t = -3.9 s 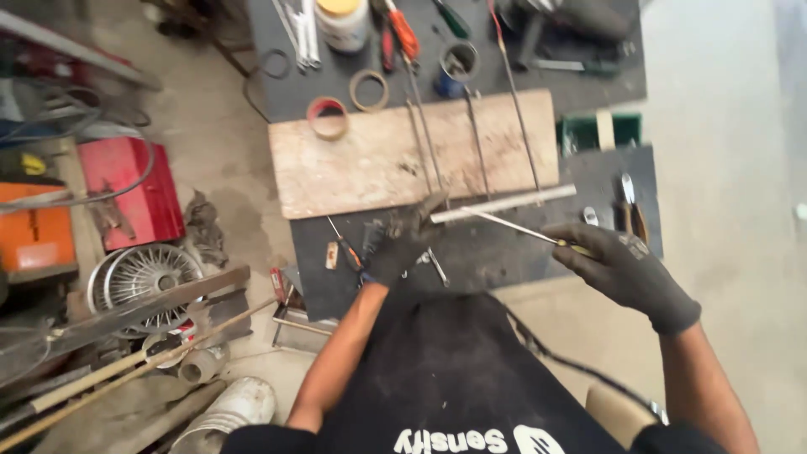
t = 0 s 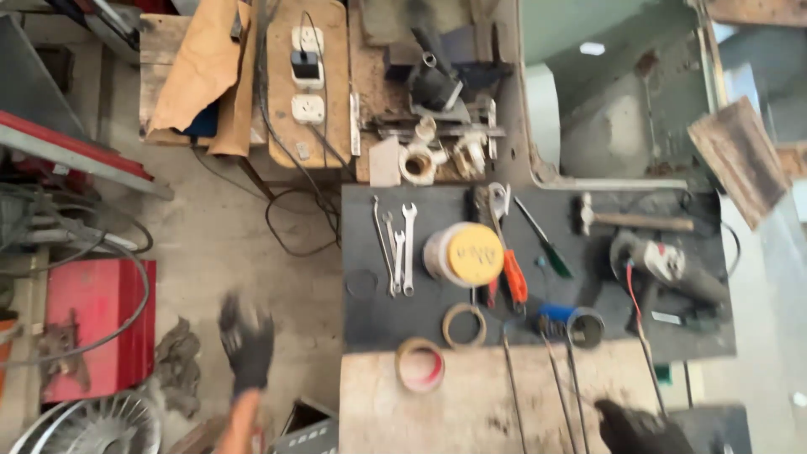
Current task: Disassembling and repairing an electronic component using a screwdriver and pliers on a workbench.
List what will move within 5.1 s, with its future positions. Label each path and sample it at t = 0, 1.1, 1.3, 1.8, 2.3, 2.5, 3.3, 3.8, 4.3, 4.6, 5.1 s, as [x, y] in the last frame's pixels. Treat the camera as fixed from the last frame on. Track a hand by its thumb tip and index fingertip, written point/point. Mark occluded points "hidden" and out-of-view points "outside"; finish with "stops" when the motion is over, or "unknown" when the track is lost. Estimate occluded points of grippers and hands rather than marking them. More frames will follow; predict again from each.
ribbed metal panel with heating rods: [561, 410] [561, 410] [561, 410] [564, 406] [575, 426] [578, 425] [585, 429] [587, 429] [581, 428] [575, 420] [583, 427]
left hand: [261, 302]/[241, 289] outside outside outside outside outside outside outside outside outside outside
right hand: [604, 428]/[602, 396] outside outside outside outside outside outside outside outside outside outside

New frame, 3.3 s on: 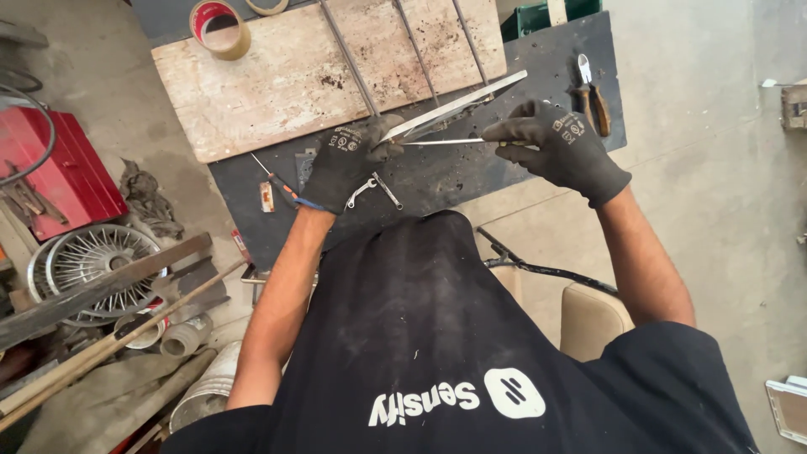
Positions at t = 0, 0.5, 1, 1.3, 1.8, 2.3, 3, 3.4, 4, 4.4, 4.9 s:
long screwdriver with yellow-black handle: [469, 140] [471, 135] [466, 123] [465, 112] [465, 117] [459, 112] [469, 152] [459, 150] [457, 154] [458, 159] [463, 158]
left hand: [404, 147]/[402, 121] [403, 147]/[402, 119] [400, 151]/[396, 129] [396, 144]/[393, 118] [393, 144]/[388, 125] [390, 143]/[394, 126] [397, 146]/[398, 122] [398, 149]/[397, 124] [394, 137]/[392, 119] [394, 147]/[389, 125] [392, 153]/[386, 132]
right hand: [495, 150]/[486, 133] [493, 151]/[484, 132] [494, 128]/[469, 117] [487, 122]/[460, 108] [482, 127]/[462, 114] [488, 106]/[462, 104] [487, 155]/[469, 150] [473, 168]/[462, 159] [472, 173]/[460, 156] [479, 176]/[466, 158] [487, 170]/[480, 150]

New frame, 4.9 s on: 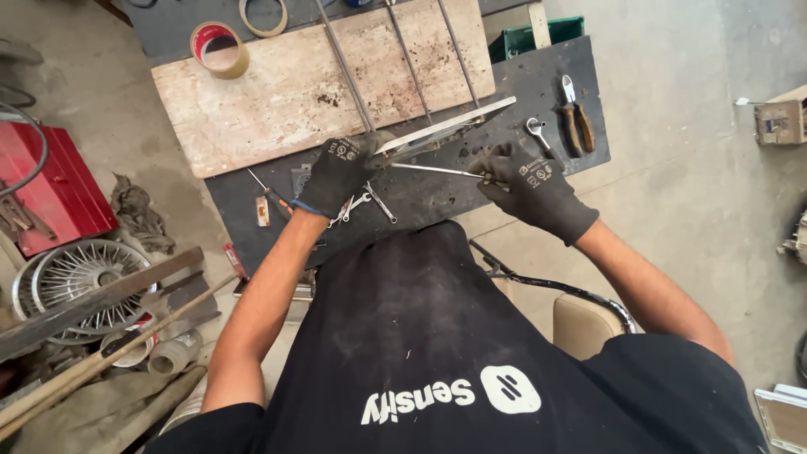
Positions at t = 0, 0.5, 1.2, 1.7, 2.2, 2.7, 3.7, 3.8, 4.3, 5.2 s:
long screwdriver with yellow-black handle: [454, 173] [456, 159] [451, 139] [453, 149] [455, 153] [465, 155] [463, 167] [470, 185] [405, 189] [410, 186]
right hand: [477, 184]/[470, 165] [481, 172]/[462, 153] [486, 148]/[466, 142] [476, 147]/[459, 147] [478, 147]/[461, 153] [478, 147]/[464, 154] [477, 158]/[473, 173] [479, 176]/[487, 196] [400, 175]/[405, 177] [389, 152]/[393, 166]

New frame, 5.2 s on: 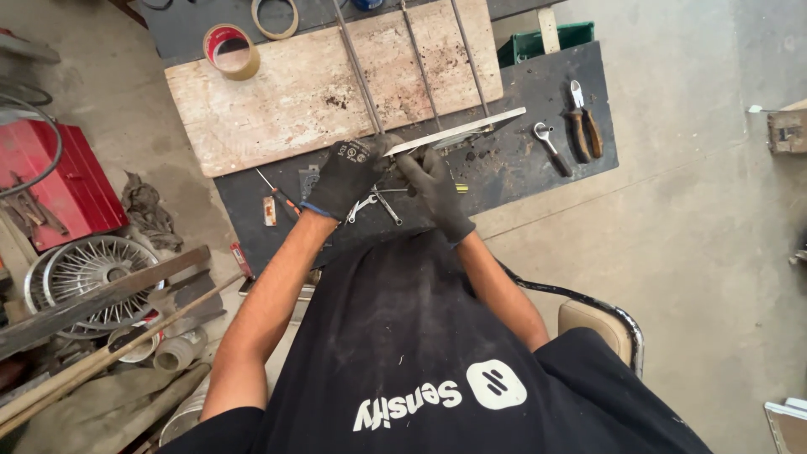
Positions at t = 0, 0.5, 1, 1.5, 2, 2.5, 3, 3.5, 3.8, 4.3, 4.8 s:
left hand: [394, 162]/[392, 146] [394, 161]/[391, 143] [397, 162]/[395, 140] [399, 154]/[394, 137] [400, 156]/[398, 138] [392, 156]/[400, 120] [384, 158]/[375, 119] [392, 158]/[377, 123] [390, 156]/[380, 130] [389, 162]/[380, 136] [375, 161]/[371, 126]
right hand: [400, 154]/[403, 168] [422, 146]/[416, 161] [437, 176]/[440, 171] [488, 116]/[475, 129] [488, 121]/[477, 135] [420, 175]/[419, 182] [395, 153]/[383, 166] [384, 171]/[391, 167] [408, 159]/[397, 173] [391, 164]/[387, 184] [389, 154]/[385, 175]

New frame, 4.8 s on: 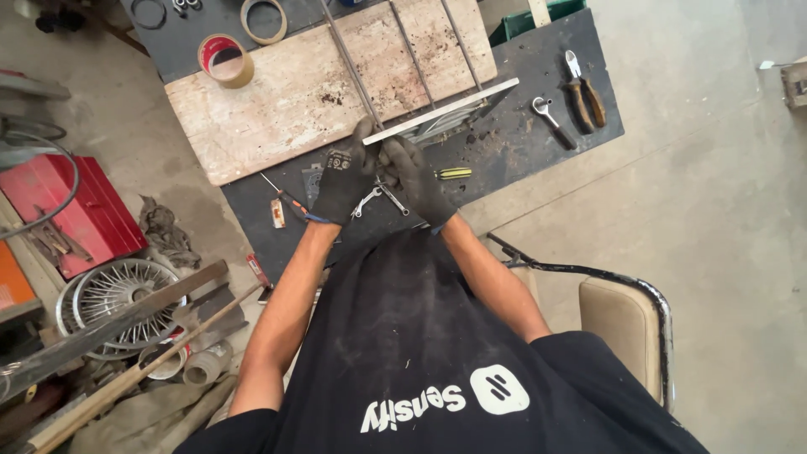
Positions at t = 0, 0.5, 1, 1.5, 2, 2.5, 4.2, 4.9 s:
ribbed metal panel with heating rods: [440, 116] [440, 114] [442, 114] [439, 113] [437, 119] [436, 121] [495, 8] [468, 27]
left hand: [374, 148]/[367, 113] [380, 143]/[376, 121] [377, 153]/[372, 122] [374, 148]/[369, 124] [377, 138]/[368, 137] [379, 157]/[367, 155] [408, 61]/[388, 46] [524, 88]/[503, 87]
right hand: [386, 138]/[384, 159] [386, 137]/[387, 155] [391, 139]/[383, 154] [393, 136]/[384, 152] [413, 170]/[403, 189] [515, 141]/[513, 145] outside [584, 33]/[565, 4]

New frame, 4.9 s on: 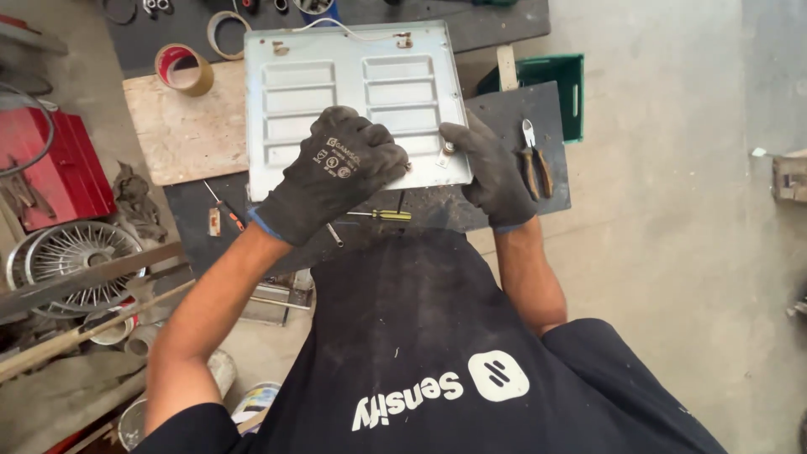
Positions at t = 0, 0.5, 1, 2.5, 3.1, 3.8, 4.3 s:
ribbed metal panel with heating rods: [352, 107] [355, 103] [353, 107] [359, 85] [355, 76] [382, 62] [349, 66]
left hand: [408, 171]/[393, 163] [390, 160]/[382, 166] [396, 166]/[381, 169] [416, 196]/[394, 194] [407, 184]/[386, 187] [413, 184]/[395, 170] [385, 175]/[374, 182]
right hand: [440, 144]/[434, 111] [447, 118]/[437, 108] [441, 124]/[433, 111] [494, 174]/[483, 175] [494, 162]/[487, 166] [502, 147]/[496, 147] [469, 148]/[463, 130]

